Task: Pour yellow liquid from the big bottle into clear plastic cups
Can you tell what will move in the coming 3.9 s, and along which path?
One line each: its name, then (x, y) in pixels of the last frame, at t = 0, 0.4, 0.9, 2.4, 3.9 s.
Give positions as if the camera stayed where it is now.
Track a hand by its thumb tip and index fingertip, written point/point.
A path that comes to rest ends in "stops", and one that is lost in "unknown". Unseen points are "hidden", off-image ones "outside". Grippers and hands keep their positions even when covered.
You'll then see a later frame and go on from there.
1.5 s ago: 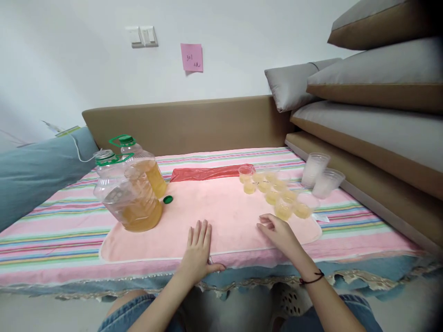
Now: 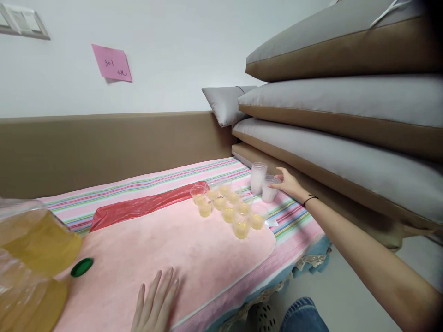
big uncapped bottle with green handle: (22, 295) (22, 295) (22, 295) (22, 295) (7, 321)
clear plastic cup: (271, 187) (273, 185) (274, 169) (179, 281) (179, 281)
right hand: (268, 186)/(277, 168) (271, 184)/(278, 167) (274, 176)/(284, 146) (143, 310)/(146, 255) outside/(39, 259)

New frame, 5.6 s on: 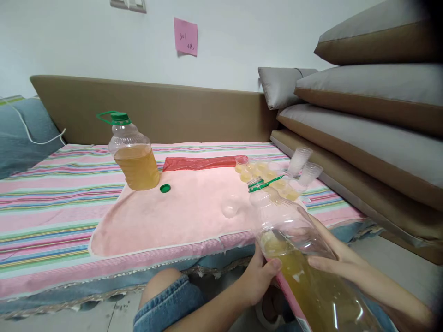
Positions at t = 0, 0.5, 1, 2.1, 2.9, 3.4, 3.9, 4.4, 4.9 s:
big uncapped bottle with green handle: (305, 263) (305, 267) (306, 269) (306, 258) (304, 255) (301, 255) stops
right hand: (304, 250)/(299, 209) (299, 244)/(290, 211) (293, 241)/(283, 211) (289, 231)/(282, 207) (286, 228)/(278, 206) (287, 228)/(280, 206) (287, 226)/(278, 207) (285, 230)/(274, 208) (285, 231)/(272, 208)

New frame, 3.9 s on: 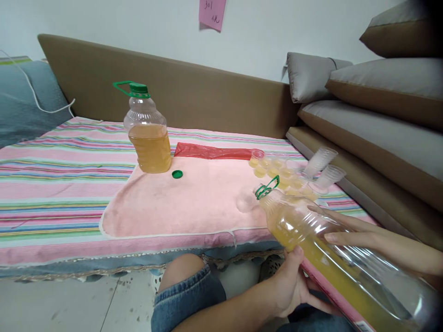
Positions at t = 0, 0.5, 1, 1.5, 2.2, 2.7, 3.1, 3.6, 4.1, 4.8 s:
big uncapped bottle with green handle: (338, 261) (337, 261) (338, 260) (337, 260) (337, 259) (337, 259) (337, 259) (336, 259) (325, 253) (282, 242)
right hand: (322, 229)/(305, 206) (321, 232)/(300, 207) (321, 233)/(298, 207) (322, 234)/(298, 209) (321, 232)/(300, 209) (322, 232)/(303, 208) (322, 232)/(302, 207) (322, 234)/(300, 214) (317, 226)/(301, 194) (291, 244)/(289, 187)

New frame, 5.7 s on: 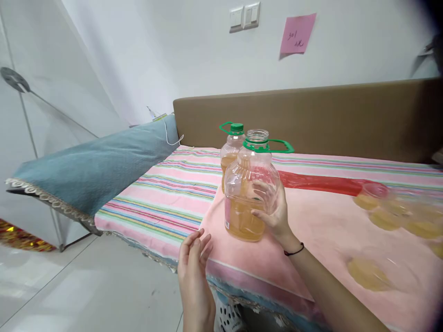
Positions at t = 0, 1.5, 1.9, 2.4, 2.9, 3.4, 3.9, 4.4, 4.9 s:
big uncapped bottle with green handle: (251, 189) (235, 178) stops
clear plastic cup: (377, 271) (377, 271) (377, 271) (377, 261) (382, 258) (422, 241) (425, 225) (423, 224) (420, 225)
left hand: (198, 236)/(200, 235) (284, 239)/(299, 235) (386, 292)/(363, 264) (383, 275)/(364, 249) (396, 269)/(371, 246) (440, 252)/(412, 231) (434, 236)/(414, 218) (431, 233)/(409, 218) (435, 234)/(411, 220)
right hand: (250, 210)/(273, 170) (415, 248)/(420, 207) outside/(418, 260) (430, 279)/(411, 271) (437, 278)/(421, 269) outside outside outside outside

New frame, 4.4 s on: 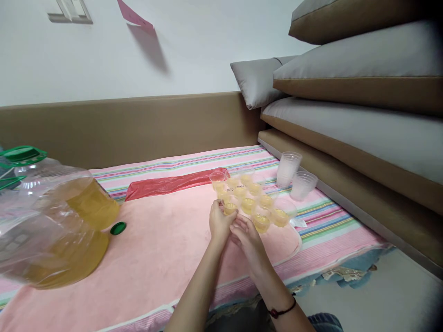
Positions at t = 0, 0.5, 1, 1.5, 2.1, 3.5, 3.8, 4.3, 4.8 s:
clear plastic cup: hidden hidden hidden hidden (302, 179) (285, 174) (202, 242) (190, 259) (189, 266)
left hand: (234, 211)/(226, 204) (236, 211)/(226, 206) (219, 215)/(216, 213) (197, 243)/(208, 242) (174, 255)/(186, 235) (169, 258)/(174, 243) (154, 267)/(164, 255) (135, 278)/(145, 264) (90, 282)/(99, 262)
right hand: (231, 224)/(233, 215) (231, 224)/(234, 216) (233, 225)/(237, 216) (258, 227)/(258, 217) (309, 171)/(311, 166) (271, 199)/(288, 151) (196, 258)/(203, 201) (184, 275)/(193, 223) (155, 267)/(163, 219)

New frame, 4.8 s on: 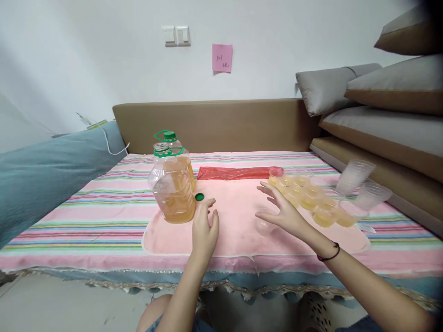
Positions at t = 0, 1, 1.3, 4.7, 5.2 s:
big uncapped bottle with green handle: (172, 186) (171, 190) (170, 193) (217, 214) (218, 212)
left hand: (215, 211)/(216, 202) (154, 216)/(154, 214) (154, 213)/(154, 211) (189, 222)/(200, 217) (187, 211)/(202, 208)
right hand: (256, 212)/(259, 183) (166, 207)/(185, 174) (167, 206)/(185, 178) (214, 226)/(235, 194) (214, 225)/(236, 192)

